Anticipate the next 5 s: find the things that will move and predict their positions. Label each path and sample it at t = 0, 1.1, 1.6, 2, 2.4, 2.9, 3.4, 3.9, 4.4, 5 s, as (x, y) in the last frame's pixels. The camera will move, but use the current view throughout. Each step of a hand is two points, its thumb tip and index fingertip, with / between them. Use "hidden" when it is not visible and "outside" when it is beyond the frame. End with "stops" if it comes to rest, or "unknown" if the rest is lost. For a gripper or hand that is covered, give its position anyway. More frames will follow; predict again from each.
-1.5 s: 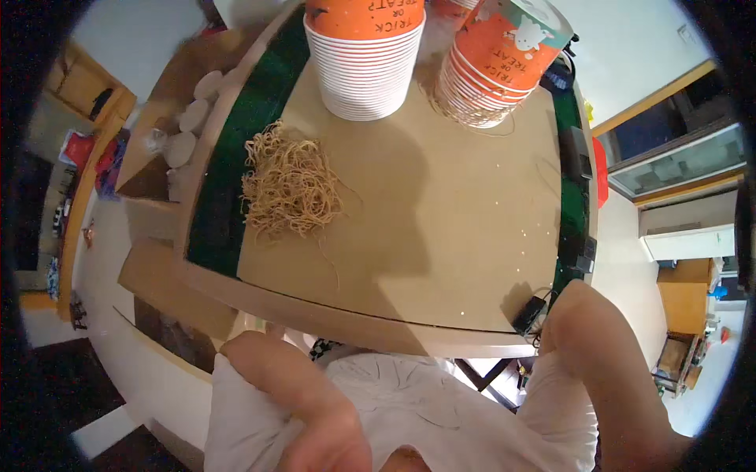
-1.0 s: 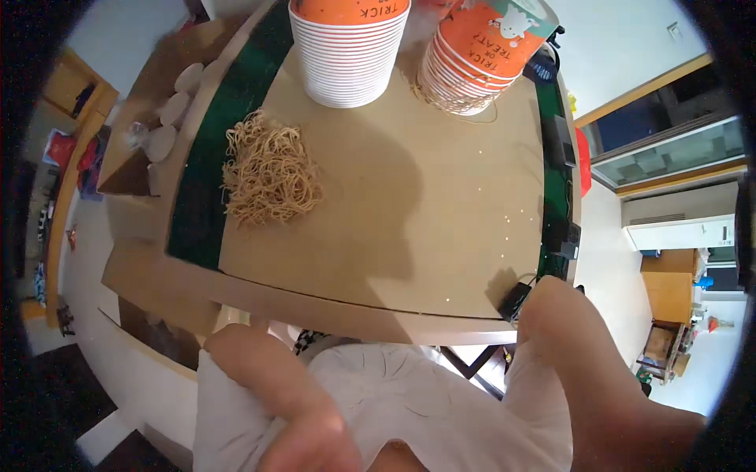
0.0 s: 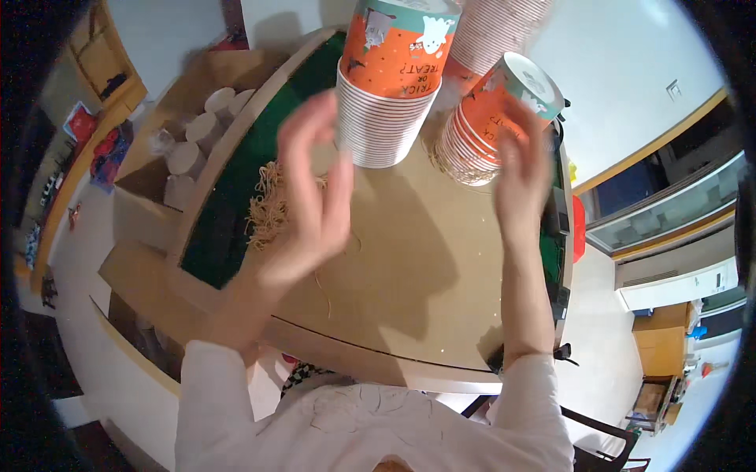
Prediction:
orange Halloween paper bucket: (399, 45) (547, 71) (450, 281) (437, 281) (437, 281) (437, 281) (437, 281) (437, 281) (437, 281) (434, 272)
piece of tan twine: (324, 293) hidden (331, 290) (333, 341) (356, 380) (434, 384) (474, 369) (461, 377) (464, 356) (463, 330)
left hand: (354, 181)/(356, 146) (372, 35)/(394, 36) (338, 294)/(330, 289) (335, 332)/(335, 330) (346, 367)/(347, 362) (368, 350)/(374, 344) (458, 359)/(466, 352) (449, 357)/(441, 366) (452, 342)/(453, 339) (439, 316)/(450, 311)
right hand: (520, 142)/(535, 114) (623, 102)/(634, 77) (504, 288)/(509, 259) (460, 367)/(466, 352) (359, 375)/(365, 362) (461, 389)/(464, 389) (458, 350)/(458, 349) (448, 364)/(451, 362) (454, 342)/(456, 342) (446, 323)/(449, 322)

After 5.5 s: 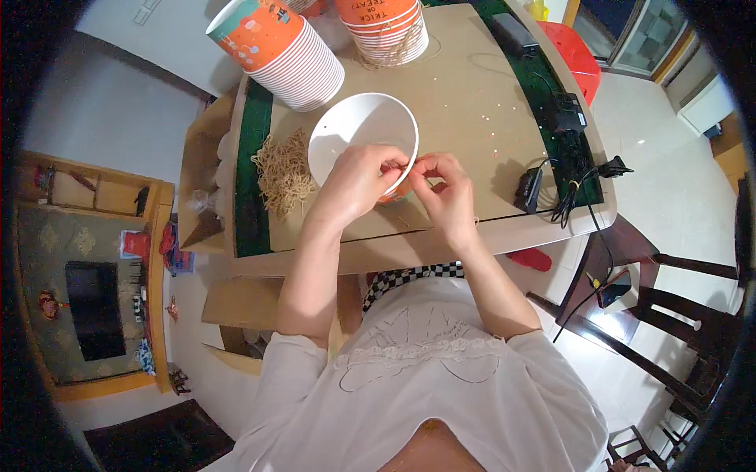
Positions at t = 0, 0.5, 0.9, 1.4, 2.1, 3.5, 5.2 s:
orange Halloween paper bucket: (363, 145) (366, 169) (362, 169) (362, 169) (364, 162) (355, 169) (359, 166)
piece of tan twine: (409, 169) (397, 188) (406, 187) (406, 163) (424, 169) (410, 171) (405, 166)
left hand: (395, 171)/(404, 167) (404, 159)/(405, 163) (393, 161)/(398, 164) (407, 188)/(402, 186) (412, 168)/(416, 175) (389, 170)/(397, 168) (385, 171)/(383, 169)
right hand: (412, 175)/(417, 171) (389, 226)/(377, 219) (400, 162)/(393, 153) (412, 153)/(410, 151) (422, 172)/(422, 166) (414, 173)/(416, 168) (410, 175)/(412, 166)

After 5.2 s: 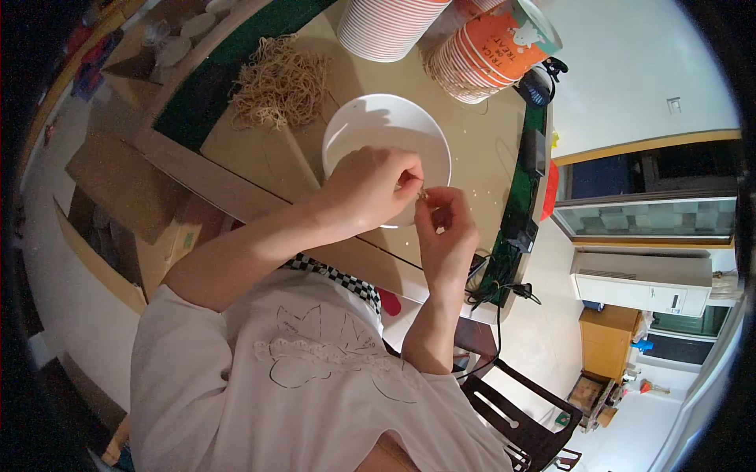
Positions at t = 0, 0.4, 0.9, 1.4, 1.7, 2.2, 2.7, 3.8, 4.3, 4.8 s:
orange Halloween paper bucket: (386, 156) (388, 157) (393, 160) (394, 160) (386, 165) (385, 157) (408, 153) (416, 165) (399, 157) (399, 157)
piece of tan twine: (423, 192) (424, 191) (425, 191) (423, 187) (424, 190) (441, 208) (415, 216) (386, 142) (386, 142) (386, 196)
left hand: (412, 184)/(410, 181) (412, 184)/(408, 184) (416, 184)/(411, 186) (426, 174)/(414, 170) (423, 171)/(414, 168) (435, 204)/(423, 196) (394, 186)/(400, 190) (399, 227)/(412, 217) (383, 212)/(399, 207) (427, 260)/(438, 247)
right hand: (422, 203)/(431, 199) (421, 202)/(428, 197) (424, 199)/(428, 196) (424, 200)/(426, 198) (424, 200)/(428, 197) (434, 212)/(438, 205) (429, 223)/(428, 213) (521, 263)/(523, 250) (517, 289)/(530, 276) (425, 272)/(448, 261)

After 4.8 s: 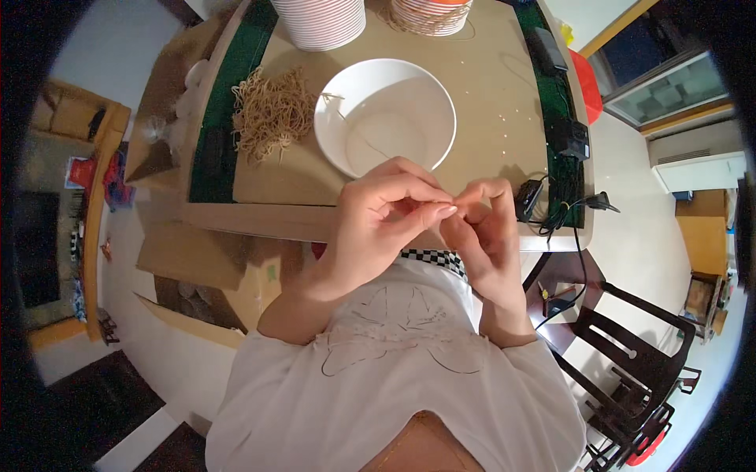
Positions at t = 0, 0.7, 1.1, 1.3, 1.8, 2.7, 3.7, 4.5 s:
piece of tan twine: (396, 162) (371, 149) (381, 164) (382, 162) (393, 156) hidden (451, 129) (455, 131)
left hand: (443, 211)/(449, 193) (446, 187)/(437, 190) (420, 138)/(433, 124) (417, 146)/(431, 132) (427, 135)/(423, 131) (397, 85)/(400, 87) (442, 142)/(439, 118) (443, 149)/(432, 146)
right hand: (449, 224)/(467, 204) (445, 206)/(450, 197) (444, 160)/(449, 157) (441, 155)/(444, 152) (451, 144)/(454, 131) (453, 134)/(454, 130) (456, 128)/(456, 126) (453, 139)/(454, 134)

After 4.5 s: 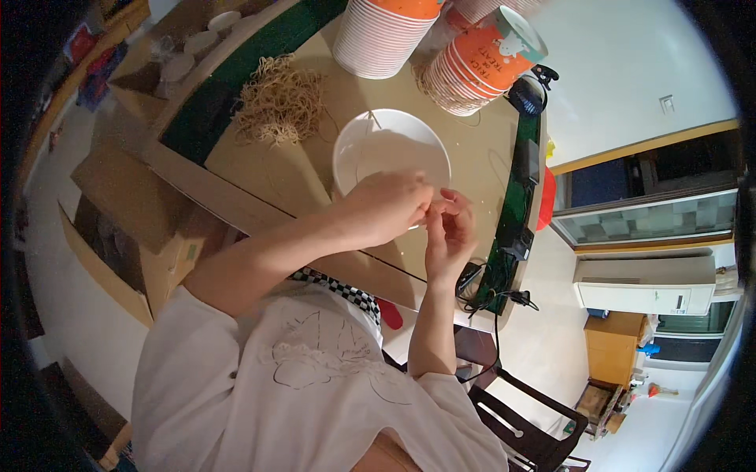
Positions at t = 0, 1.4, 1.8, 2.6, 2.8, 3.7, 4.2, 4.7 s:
left hand: (424, 213)/(415, 207) (421, 205)/(419, 204) (420, 205)/(416, 203) (420, 202)/(419, 198) (419, 204)/(418, 200) (421, 197)/(419, 193) (422, 200)/(419, 193) (418, 187)/(416, 182)

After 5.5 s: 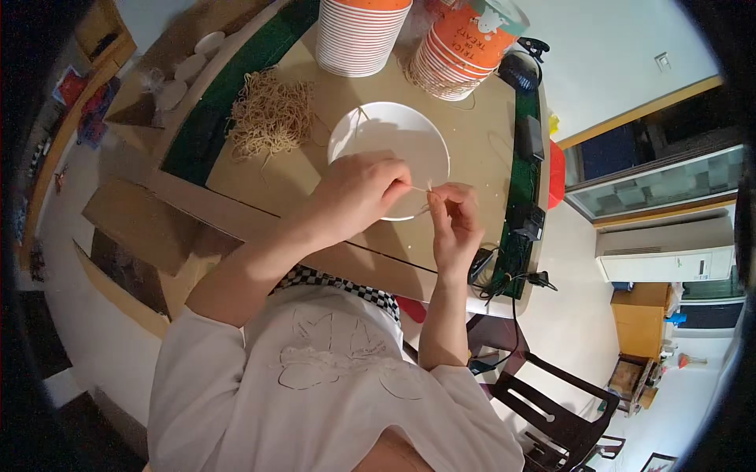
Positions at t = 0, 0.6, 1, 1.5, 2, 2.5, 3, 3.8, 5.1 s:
orange Halloween paper bucket: (389, 158) (384, 156) (391, 203) (392, 213) (410, 235) (519, 11) (476, 33) stops
orange Halloween paper bucket: (371, 5) (371, 5) (371, 5) (371, 5) (371, 5) (371, 5) outside (438, 9) (404, 153)
piece of tan twine: (421, 190) (453, 189) (431, 168) (451, 215) hidden hidden hidden hidden hidden
left hand: (406, 186)/(402, 179) (446, 191)/(446, 188) (380, 130)/(382, 105) (358, 178)/(369, 176) (371, 180)/(383, 173) (330, 105)/(339, 98) outside outside (318, 162)/(315, 148)
right hand: (429, 198)/(434, 192) (433, 221)/(450, 201) (461, 193)/(463, 186) (429, 197)/(427, 186) (469, 192)/(465, 166) (545, 14)/outside (414, 20)/outside (506, 30)/(517, 15) (333, 190)/(345, 165)

